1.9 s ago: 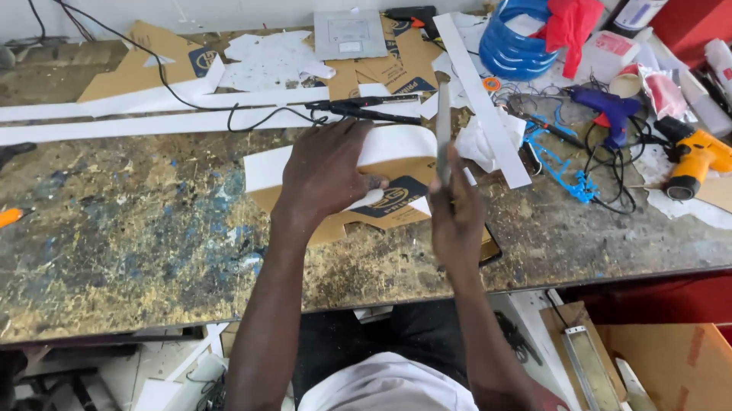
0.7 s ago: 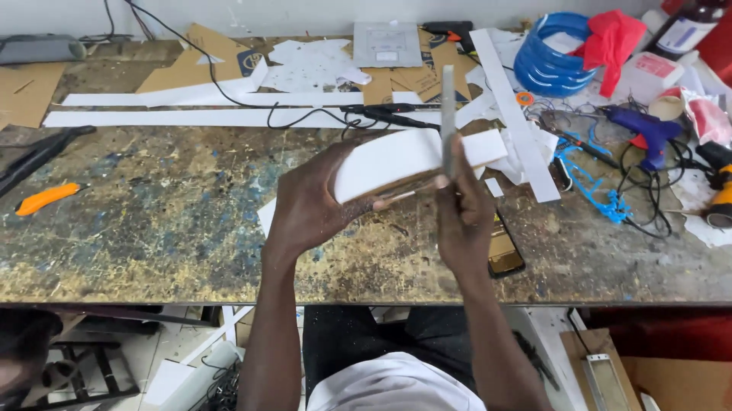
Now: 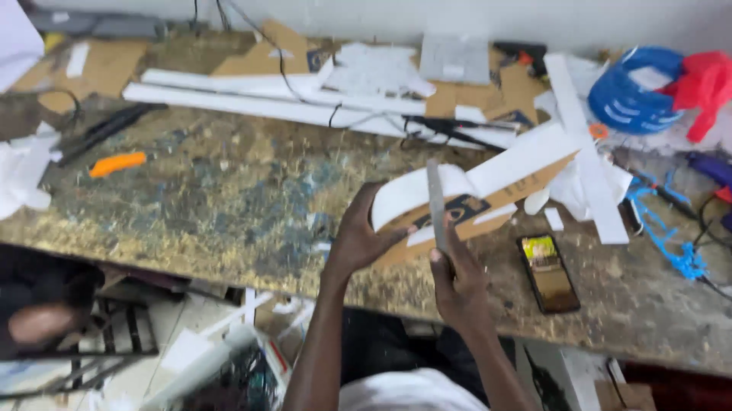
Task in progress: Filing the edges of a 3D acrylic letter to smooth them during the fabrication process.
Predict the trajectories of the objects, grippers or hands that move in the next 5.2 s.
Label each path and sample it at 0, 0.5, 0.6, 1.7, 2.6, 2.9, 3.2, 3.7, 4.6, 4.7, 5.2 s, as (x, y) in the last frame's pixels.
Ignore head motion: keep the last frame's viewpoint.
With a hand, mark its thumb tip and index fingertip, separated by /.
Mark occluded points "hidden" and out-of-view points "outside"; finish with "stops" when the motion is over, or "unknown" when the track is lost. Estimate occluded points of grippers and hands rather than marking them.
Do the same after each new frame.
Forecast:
3D acrylic letter R with brown paper face and white sides: (457, 200) (469, 200) (468, 194) (474, 198) (476, 186) (471, 183) (472, 184) (468, 182) (432, 198) stops
flat metal file: (438, 217) (456, 209) (433, 223) (448, 180) (464, 187) (485, 191) (476, 167) (483, 196) (467, 186) (477, 197) (462, 214)
left hand: (415, 230)/(392, 182) (420, 224)/(406, 176) (419, 216)/(406, 169) (435, 208)/(425, 150) (450, 194)/(437, 139) (449, 194)/(435, 140) (446, 195)/(437, 143) (430, 189)/(438, 144) (430, 205)/(434, 159) (434, 204)/(434, 153) (432, 205)/(434, 163)
right hand: (438, 256)/(449, 220) (449, 247)/(462, 212) (441, 254)/(444, 223) (454, 217)/(457, 177) (457, 231)/(470, 193) (480, 227)/(488, 193) (476, 205)/(484, 173) (490, 226)/(492, 189) (471, 221)/(470, 181) (476, 237)/(482, 197) (465, 250)/(469, 215)

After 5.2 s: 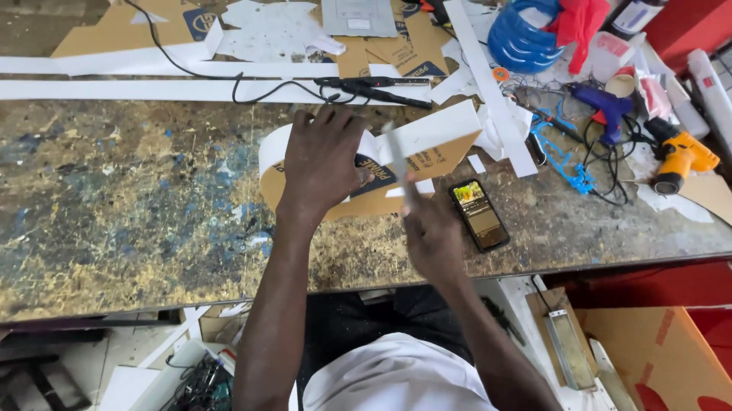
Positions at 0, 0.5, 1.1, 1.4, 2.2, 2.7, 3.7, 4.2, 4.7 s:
3D acrylic letter R with brown paper face and white sides: (364, 166) (366, 167) (367, 175) (365, 167) (370, 171) (410, 131) (398, 141) (385, 139) (354, 151)
flat metal file: (401, 177) (455, 121) (460, 168) (451, 176) (513, 181) (428, 117) (384, 171) (419, 134) (349, 180)
left hand: (369, 173)/(362, 128) (374, 177)/(366, 129) (392, 192)/(384, 126) (431, 167)/(427, 120) (439, 176)/(436, 109) (405, 163)/(356, 108) (383, 187)/(344, 134) (377, 182)/(319, 150) (334, 194)/(240, 153)
right hand: (410, 212)/(408, 176) (445, 163)/(458, 125) (459, 206)/(474, 171) (452, 211)/(463, 177) (491, 230)/(521, 191) (421, 182)/(439, 142) (391, 202)/(401, 153) (416, 190)/(425, 147) (361, 233)/(361, 197)

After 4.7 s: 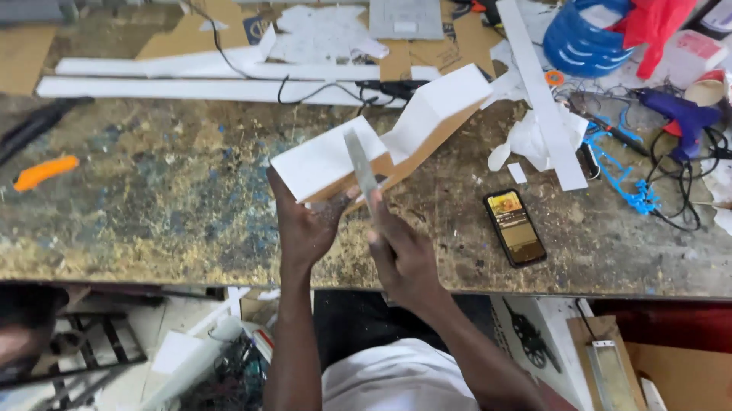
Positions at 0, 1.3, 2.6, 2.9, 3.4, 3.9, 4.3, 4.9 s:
3D acrylic letter R with brown paper face and white sides: (377, 154) (353, 174) (359, 183) (355, 183) (363, 179) (362, 178) (356, 176) (341, 183)
flat metal file: (367, 183) (339, 182) (373, 203) (385, 198) (395, 208) (393, 204) (415, 194) (424, 230)
left hand: (354, 195)/(272, 150) (319, 210)/(300, 175) (330, 213)/(325, 193) (321, 195)/(320, 174) (338, 206)/(319, 176) (332, 214)/(315, 174) (356, 192)/(356, 108) (450, 182)/(449, 138)
right hand: (376, 235)/(377, 199) (351, 227)/(350, 188) (380, 245)/(382, 207) (397, 233)/(393, 197) (401, 244)/(401, 209) (400, 237)/(397, 204) (410, 212)/(425, 167) (411, 198)/(416, 204)

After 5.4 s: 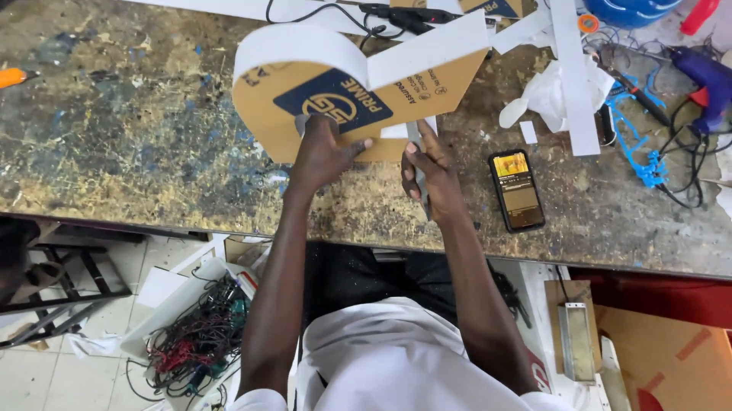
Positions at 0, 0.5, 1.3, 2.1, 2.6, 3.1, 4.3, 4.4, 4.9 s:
3D acrylic letter R with brown paper face and white sides: (355, 103) (359, 93) (343, 81) (348, 103) (345, 120) (357, 123) (354, 131) (353, 127) (366, 137)
flat metal file: (419, 166) (385, 178) (451, 170) (440, 145) (440, 145) (440, 145) (440, 145) (440, 145) (451, 163)
left hand: (364, 138)/(334, 146) (364, 130)/(336, 148) (356, 118)/(331, 128) (348, 203)/(347, 176) (302, 176)/(257, 157) (339, 163)/(309, 130) (351, 158)/(305, 119) (352, 162)/(307, 124) (340, 173)/(316, 163)
right hand: (410, 147)/(412, 114) (388, 180)/(390, 151) (440, 176)/(452, 150) (404, 157)/(419, 123) (399, 180)/(421, 147) (404, 176)/(418, 137) (387, 158)/(386, 144) (410, 145)/(406, 128) (458, 185)/(461, 157)

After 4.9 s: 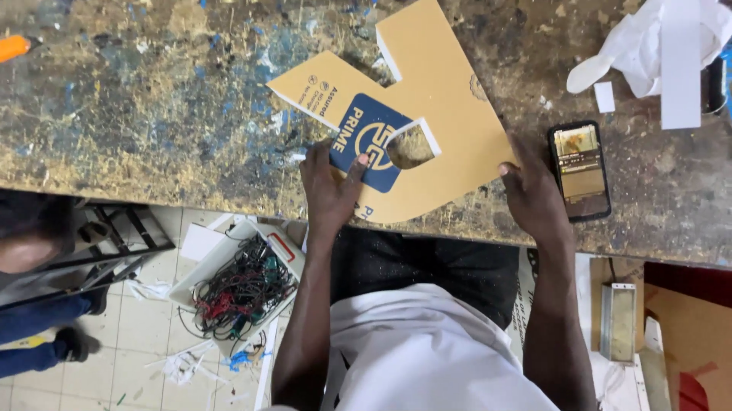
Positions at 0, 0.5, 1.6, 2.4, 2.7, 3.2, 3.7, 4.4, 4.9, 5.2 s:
3D acrylic letter R with brown paper face and white sides: (395, 114) (372, 106) (348, 59) (379, 63) (387, 55) (440, 84) (559, 43) (491, 36) (489, 62) (413, 48)
flat metal file: (498, 141) (509, 159) (414, 145) (453, 114) (455, 119) (438, 172) (501, 133) (442, 131) (458, 119) (414, 167)
left hand: (364, 159)/(338, 144) (341, 173)/(322, 139) (387, 173)/(341, 132) (399, 164)/(339, 117) (387, 169)/(346, 116) (360, 156)/(356, 82) (462, 151)/(412, 66) (411, 139)/(381, 84) (406, 178)/(371, 111) (388, 163)/(342, 127)
right hand: (505, 168)/(511, 133) (506, 172)/(518, 149) (437, 199)/(425, 162) (464, 172)/(452, 132) (474, 180)/(463, 155) (477, 219)/(462, 189) (509, 176)/(510, 144) (461, 178)/(459, 148) (471, 159)/(465, 121) (440, 235)/(426, 188)

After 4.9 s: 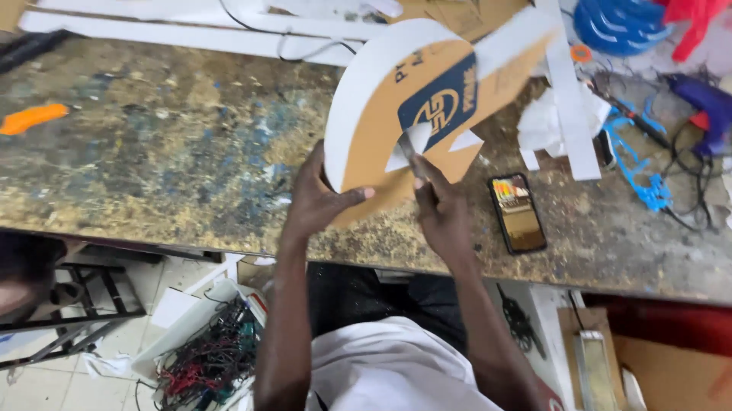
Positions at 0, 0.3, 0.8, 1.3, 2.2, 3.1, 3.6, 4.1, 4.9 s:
3D acrylic letter R with brown paper face and white sides: (426, 114) (376, 105) (391, 111) (339, 102) (381, 134) (365, 146) (336, 157) (352, 158) (702, 208)
flat metal file: (414, 162) (381, 194) (374, 191) (354, 177) (385, 187) (423, 171) (440, 163) stops
left hand: (372, 197)/(346, 149) (359, 188)/(325, 162) (363, 199)/(329, 165) (334, 191)/(299, 166) (328, 208)/(302, 167) (313, 222)/(310, 194) (304, 200)/(262, 188) (297, 211)/(264, 193) (515, 210)/(522, 191)
right hand: (423, 187)/(416, 159) (398, 241)/(387, 205) (374, 199)/(370, 168) (371, 207)/(357, 175) (406, 226)/(393, 196) (474, 200)/(532, 153) (407, 199)/(425, 171) (428, 212)/(445, 190) (673, 281)/(661, 275)

